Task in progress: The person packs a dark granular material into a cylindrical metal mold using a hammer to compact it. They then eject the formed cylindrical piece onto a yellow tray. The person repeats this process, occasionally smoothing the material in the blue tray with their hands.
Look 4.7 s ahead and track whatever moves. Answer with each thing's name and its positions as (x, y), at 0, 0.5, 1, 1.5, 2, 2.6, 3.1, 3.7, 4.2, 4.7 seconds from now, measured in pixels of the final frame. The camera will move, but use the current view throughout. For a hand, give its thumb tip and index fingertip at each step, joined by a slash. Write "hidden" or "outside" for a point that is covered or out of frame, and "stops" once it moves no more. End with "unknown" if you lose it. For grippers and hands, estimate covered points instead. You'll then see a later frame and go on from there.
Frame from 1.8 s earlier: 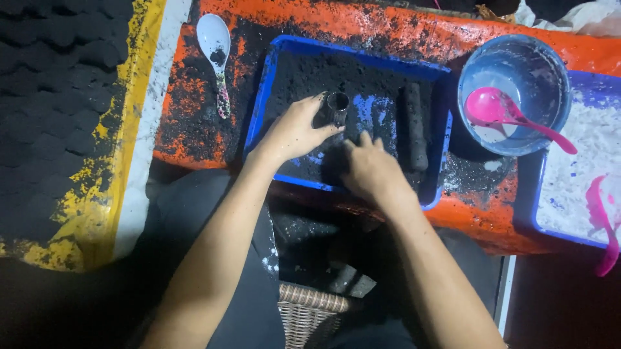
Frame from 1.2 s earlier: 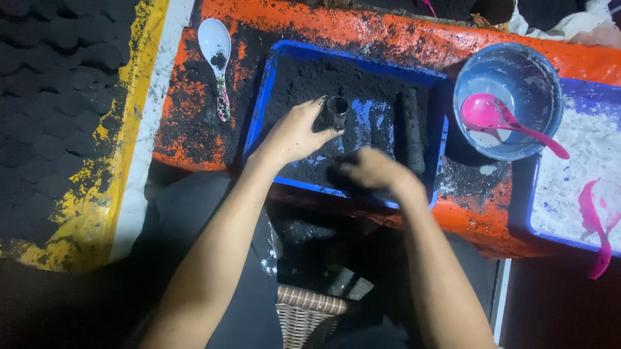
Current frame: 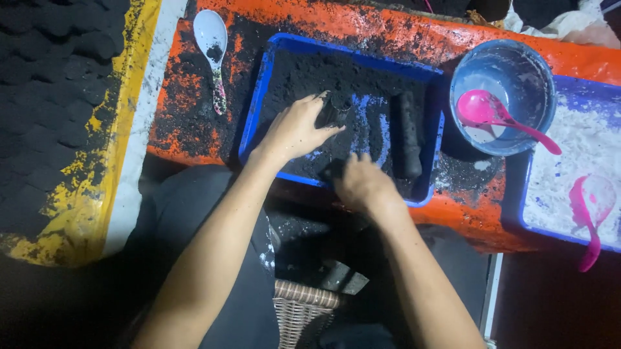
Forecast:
metal tube mold: (330, 108) (331, 108) (331, 107) (335, 111) (334, 114) (342, 112) (338, 109) (338, 114) (339, 111) (339, 120)
black tamping rod: (409, 134) (409, 134) (409, 134) (409, 134) (409, 134) (409, 134) (409, 134) (409, 134) (403, 129) (393, 100)
left hand: (334, 128)/(325, 100) (334, 126)/(325, 105) (334, 125)/(326, 109) (345, 124)/(333, 115) (332, 133)/(328, 119) (338, 131)/(332, 117) (331, 132)/(329, 115) (342, 132)/(335, 114) (340, 133)/(335, 113) (334, 140)/(328, 127)
right hand: (334, 183)/(350, 159) (275, 169)/(278, 159) (370, 113)/(373, 112) (396, 82)/(388, 81) (339, 144)/(336, 101) (357, 122)/(357, 98) (341, 132)/(351, 82) (386, 122)/(402, 100) (390, 157)/(420, 152) (426, 99)/(423, 83)

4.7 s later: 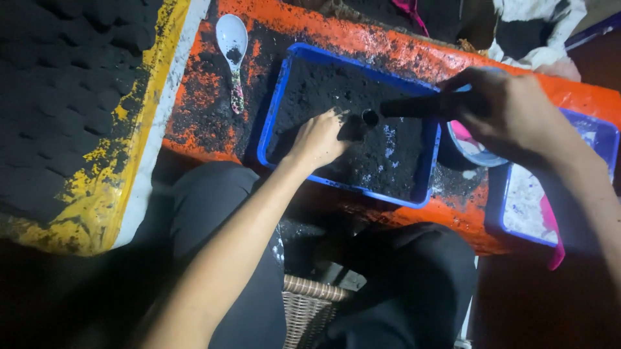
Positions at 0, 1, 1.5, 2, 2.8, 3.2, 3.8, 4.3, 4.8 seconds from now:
metal tube mold: (359, 124) (348, 129) (340, 131) (347, 135) (341, 135) (334, 132) (341, 135) (360, 131) (345, 140)
black tamping rod: (432, 106) (386, 109) (356, 113) (362, 119) (349, 119) (338, 111) (343, 124) (394, 180) (365, 204)
left hand: (354, 142)/(348, 130) (353, 146)/(347, 122) (348, 142)/(345, 127) (351, 147)/(346, 126) (351, 145)/(340, 139) (344, 141)/(339, 131) (346, 142)/(342, 120) (347, 107)/(333, 104) (363, 121)/(354, 131)
right hand: (451, 108)/(448, 95) (395, 101)/(419, 122) (365, 111)/(388, 111) (371, 125)/(402, 111) (350, 120)/(385, 114) (351, 105)/(364, 99) (348, 115)/(363, 112) (396, 187)/(398, 186) (348, 212)/(357, 209)

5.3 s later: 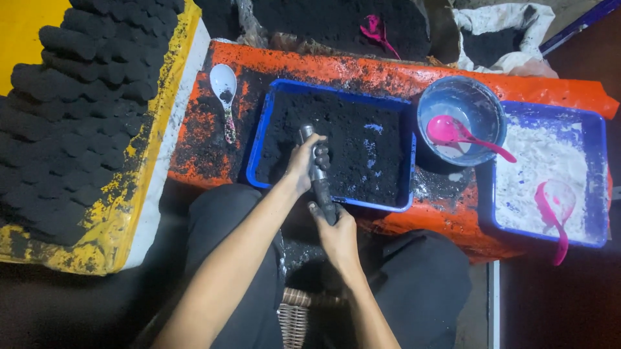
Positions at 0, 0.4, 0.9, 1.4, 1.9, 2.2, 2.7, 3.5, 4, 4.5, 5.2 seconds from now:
metal tube mold: (313, 152) (312, 150) (310, 148) (321, 162) (391, 143) (395, 143) (389, 144) (391, 161) (403, 145) (408, 145) (411, 146)
black tamping rod: (325, 202) (323, 199) (324, 200) (328, 203) (383, 194) (389, 194) (387, 194) (382, 208) (394, 191) (405, 192) (407, 193)
formed black cylindrical briquette: hidden hidden hidden (313, 129) (314, 141) (318, 143) (299, 134) outside outside outside outside
left hand: (327, 141)/(320, 148) (326, 140)/(319, 147) (325, 140)/(315, 149) (334, 150)/(327, 159) (313, 138)/(296, 119) (318, 160)/(318, 124) (308, 156)/(298, 117) outside outside outside outside
right hand: (311, 208)/(319, 215) (301, 199)/(322, 202) (310, 203)/(315, 204) (313, 191)/(313, 195) (372, 171)/(380, 172) (388, 174)/(394, 178) (381, 174)/(380, 174) (386, 187)/(380, 197) (401, 184)/(392, 179) (392, 189)/(394, 188) (397, 189)/(400, 197)

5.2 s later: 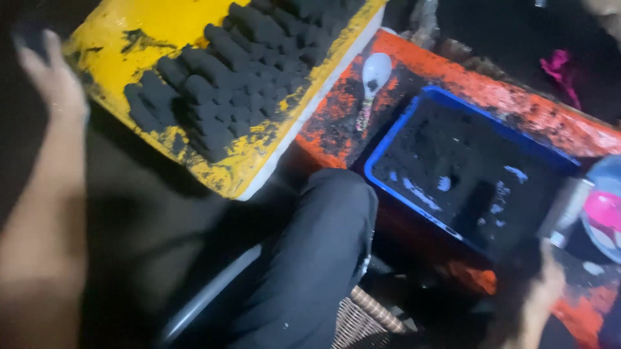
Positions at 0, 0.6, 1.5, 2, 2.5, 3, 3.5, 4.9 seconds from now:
metal tube mold: (567, 211) (508, 179) (467, 163) (467, 163) (512, 193) (481, 181) (473, 171) (477, 173)
black tamping rod: (534, 258) (480, 228) (449, 210) (450, 215) (572, 236) (529, 222) (539, 219) (520, 219)
left hand: (47, 35)/(17, 28) (503, 161)/(471, 121) (488, 133)/(441, 142) (471, 137)/(451, 149) (497, 173)/(494, 186) (493, 157)/(472, 168) (489, 148)/(448, 158) (496, 152)/(481, 160)
right hand: (522, 248)/(522, 259) (487, 210)/(494, 212) (457, 214)/(445, 216) (462, 218)/(455, 226) (588, 229)/(616, 240) (530, 220)/(574, 225) (561, 225)/(577, 229) (525, 231)/(574, 233)

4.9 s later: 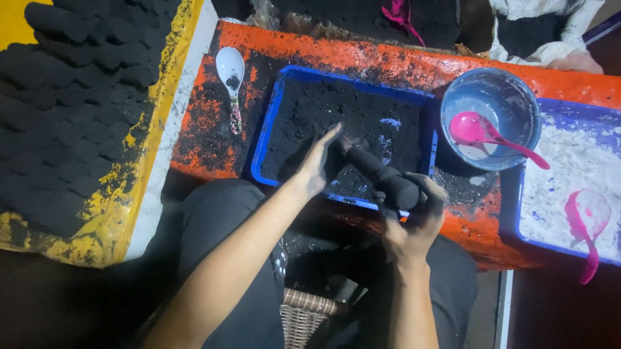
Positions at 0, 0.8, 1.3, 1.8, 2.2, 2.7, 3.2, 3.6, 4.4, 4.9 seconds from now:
metal tube mold: (344, 144) (302, 135) (296, 134) (287, 130) (291, 129) (273, 115) (269, 103) stops
black tamping rod: (384, 177) (349, 166) (340, 173) (376, 170) (409, 141) (367, 119) stops
left hand: (347, 121)/(347, 129) (302, 101)/(296, 112) (287, 99)/(278, 109) (277, 92)/(278, 112) (294, 93)/(288, 98) (264, 77)/(260, 87) (261, 72)/(256, 81) (260, 71)/(261, 78) (269, 69)/(265, 79) (273, 61)/(267, 75)
right hand: (381, 193)/(416, 180) (363, 191)/(384, 173) (357, 205)/(362, 188) (420, 180)/(401, 197) (411, 166)/(440, 153) (298, 152)/(336, 107) (295, 135)/(289, 109) (339, 125)/(350, 126) (313, 147)/(306, 134) (364, 116)/(371, 93)

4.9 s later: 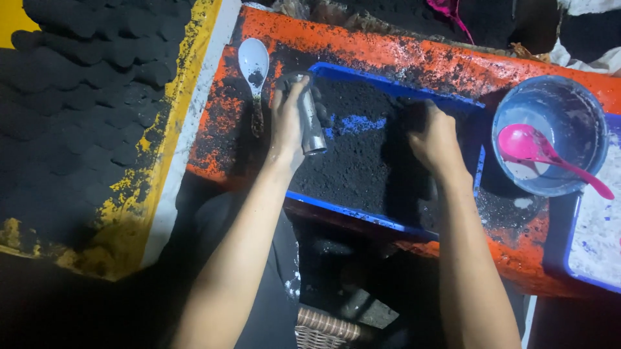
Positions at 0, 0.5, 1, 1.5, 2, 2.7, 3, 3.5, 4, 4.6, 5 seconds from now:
metal tube mold: (309, 117) (311, 120) (318, 123) (313, 123) (318, 125) (317, 125) (319, 126) (320, 126) (321, 127) (290, 130) (281, 118)
left hand: (315, 72)/(302, 82) (311, 78)/(307, 85) (320, 80)/(315, 84) (315, 82)/(308, 83) (318, 88)/(308, 89) (316, 88)/(309, 93) (321, 88)/(313, 91) (319, 92)/(314, 92) (318, 91)/(313, 90) (279, 90)/(290, 100) (263, 82)/(276, 91)
right hand: (408, 131)/(418, 104) (352, 154)/(398, 112) (365, 159)/(358, 142) (412, 136)/(415, 136) (313, 147)/(323, 104) (380, 147)/(397, 131) (417, 136)/(428, 155) (369, 193)/(390, 141) (318, 143)/(314, 113) (311, 133)/(338, 91) (328, 183)/(323, 150)

